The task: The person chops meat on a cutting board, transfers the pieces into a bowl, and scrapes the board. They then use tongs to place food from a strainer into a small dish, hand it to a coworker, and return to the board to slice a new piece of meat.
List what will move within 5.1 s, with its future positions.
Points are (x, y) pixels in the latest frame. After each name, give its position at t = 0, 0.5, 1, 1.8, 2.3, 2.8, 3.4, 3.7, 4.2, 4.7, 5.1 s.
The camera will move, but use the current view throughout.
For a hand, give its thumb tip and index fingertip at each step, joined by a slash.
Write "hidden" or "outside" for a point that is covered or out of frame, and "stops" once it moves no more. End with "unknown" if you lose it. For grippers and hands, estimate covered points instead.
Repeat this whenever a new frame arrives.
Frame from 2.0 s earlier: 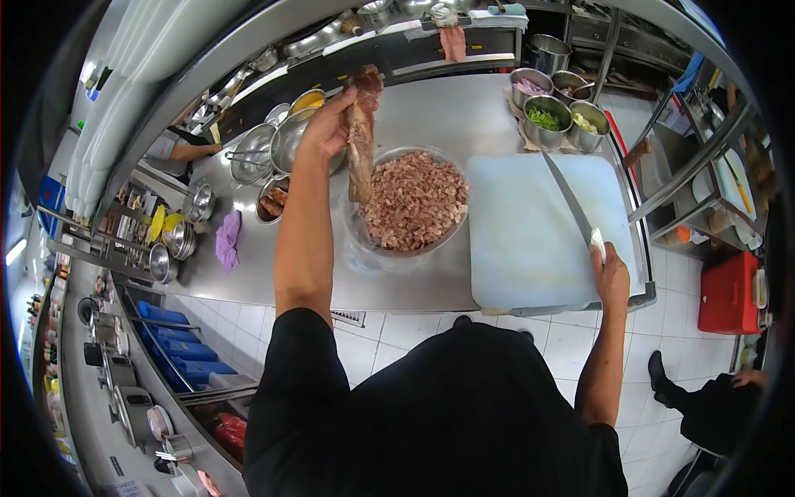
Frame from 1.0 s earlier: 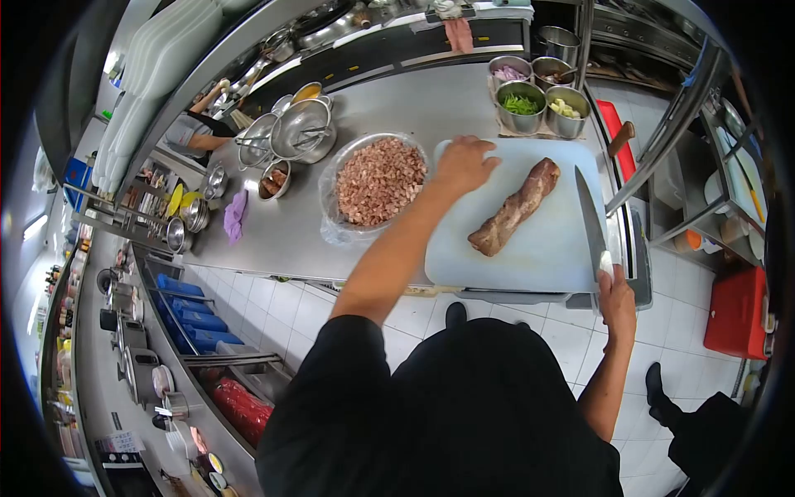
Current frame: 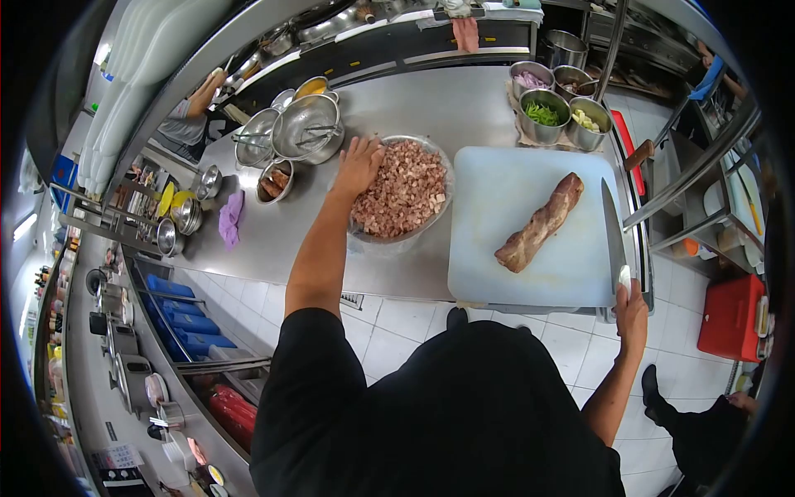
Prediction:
plastic-lined bowl of diced meat: (399, 189) (399, 189) (399, 189) (399, 189) (399, 189) (399, 189) (393, 190) (390, 190) (366, 196) (373, 195) (373, 195)
left hand: (380, 154)/(376, 140) (449, 199)/(445, 187) (394, 171)/(392, 156) (391, 187)/(389, 177) (379, 177)/(374, 160) (356, 171)/(358, 153) (336, 187)/(337, 170) (338, 190)/(339, 175) (317, 181)/(317, 175) (367, 127)/(366, 125) (387, 125)/(386, 127)

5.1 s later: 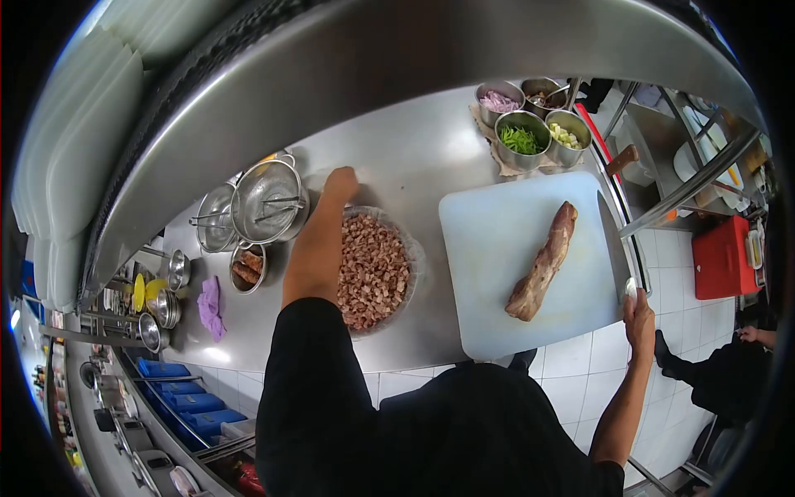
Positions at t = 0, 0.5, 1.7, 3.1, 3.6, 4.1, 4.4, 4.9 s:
long slab of pork: (545, 263) (545, 263) (552, 252) (561, 269) stops
large chef's knife: (619, 257) (621, 259) (637, 304) (633, 320) (615, 292) (613, 291) (611, 299) (610, 324)
left hand: (353, 181)/(351, 182) (402, 177)/(401, 178) (561, 277)/(558, 262) (565, 316)/(554, 283) (567, 315)/(559, 286) (570, 314)/(561, 287) (570, 313)/(560, 286) (569, 313)/(555, 283)
right hand: (629, 298)/(633, 294) (629, 297)/(634, 294) (647, 336)/(643, 332) (645, 351)/(646, 329) (631, 317)/(627, 294) (630, 317)/(624, 295) (627, 327)/(623, 307) (627, 349)/(624, 327)

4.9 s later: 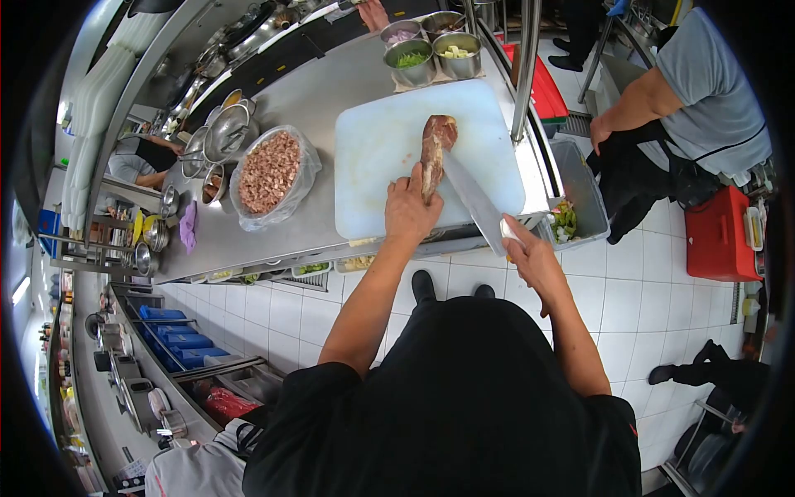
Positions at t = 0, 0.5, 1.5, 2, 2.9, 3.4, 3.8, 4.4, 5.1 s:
long slab of pork: (434, 158) (437, 158) (443, 159) (424, 167) (423, 169) (421, 170) (421, 171) (423, 170) (429, 162)
large chef's knife: (482, 209) (497, 206) (468, 187) (508, 180) (505, 182) (468, 160) (474, 174) (518, 192) (519, 213)
left hand: (433, 196)/(414, 165) (446, 198)/(417, 167) (465, 205)/(429, 170) (425, 185)/(412, 150) (423, 139)/(423, 135) (419, 141)/(416, 139) (417, 140)/(416, 137) (426, 141)/(427, 140) (479, 133)/(482, 134)
right hand: (509, 242)/(508, 218) (520, 246)/(524, 225) (497, 236)/(492, 204) (533, 219)/(534, 195) (533, 223)/(534, 198) (501, 185)/(491, 163) (516, 201)/(503, 181) (550, 225)/(544, 202) (548, 245)/(543, 222)

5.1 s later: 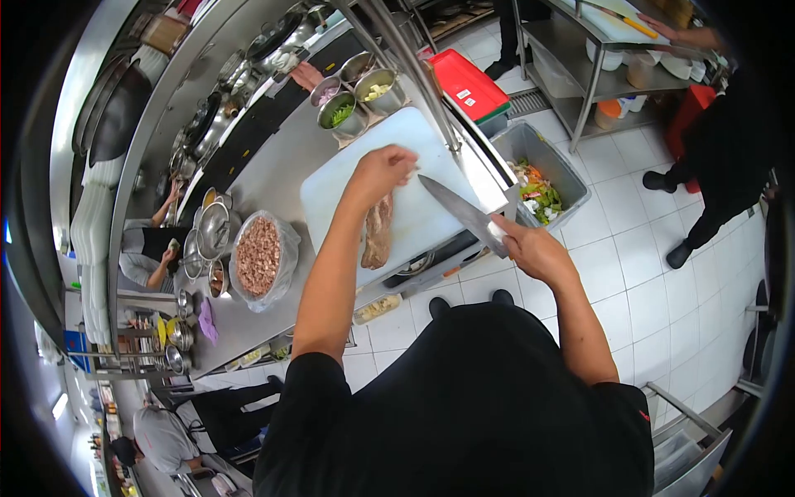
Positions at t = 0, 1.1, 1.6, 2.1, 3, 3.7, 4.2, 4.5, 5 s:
long slab of pork: (379, 220) (379, 220) (379, 220) (379, 220) (379, 220) (379, 220) (379, 220) (379, 220) (374, 187)
large chef's knife: (471, 219) (471, 219) (455, 220) (462, 223) (459, 223) (455, 221) (447, 195) (442, 181) (443, 181)
left hand: (407, 163)/(413, 162) (365, 171)/(357, 159) (384, 229)/(377, 214) (378, 206)/(381, 196) (362, 234)/(357, 231) (360, 232)/(360, 227) (243, 248)/(244, 246) (257, 244)/(249, 243) (428, 205)/(385, 176)
right hand: (509, 238)/(498, 217) (509, 244)/(499, 222) (492, 241)/(486, 219) (499, 251)/(493, 227) (498, 250)/(492, 225) (494, 246)/(488, 224) (475, 214)/(480, 197) (476, 205)/(482, 192) (473, 213)/(482, 207)

